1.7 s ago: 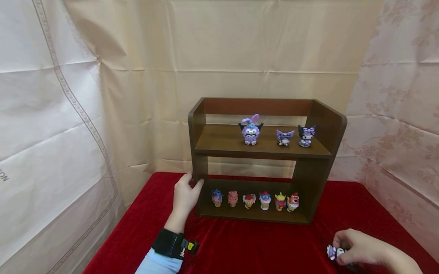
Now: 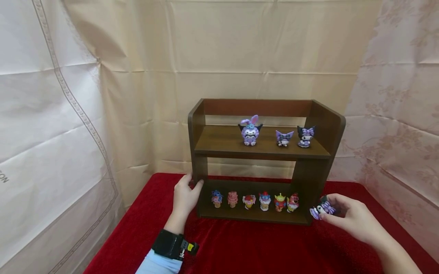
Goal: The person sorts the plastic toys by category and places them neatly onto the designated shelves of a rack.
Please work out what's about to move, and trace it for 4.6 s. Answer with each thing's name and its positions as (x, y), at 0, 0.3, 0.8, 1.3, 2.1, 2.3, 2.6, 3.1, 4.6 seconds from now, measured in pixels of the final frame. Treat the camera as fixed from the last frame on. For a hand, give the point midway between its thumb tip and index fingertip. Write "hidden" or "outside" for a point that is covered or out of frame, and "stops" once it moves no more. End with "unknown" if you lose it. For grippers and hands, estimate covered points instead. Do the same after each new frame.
black and purple Kuromi figurine with striped bow: (323, 208) (317, 200) (305, 183) (292, 163) (255, 135) (247, 134) (232, 135) (219, 135) (216, 134)
right hand: (321, 209) (315, 200) (306, 184) (293, 165) (258, 137) (247, 135) (232, 135) (219, 135) (218, 129)

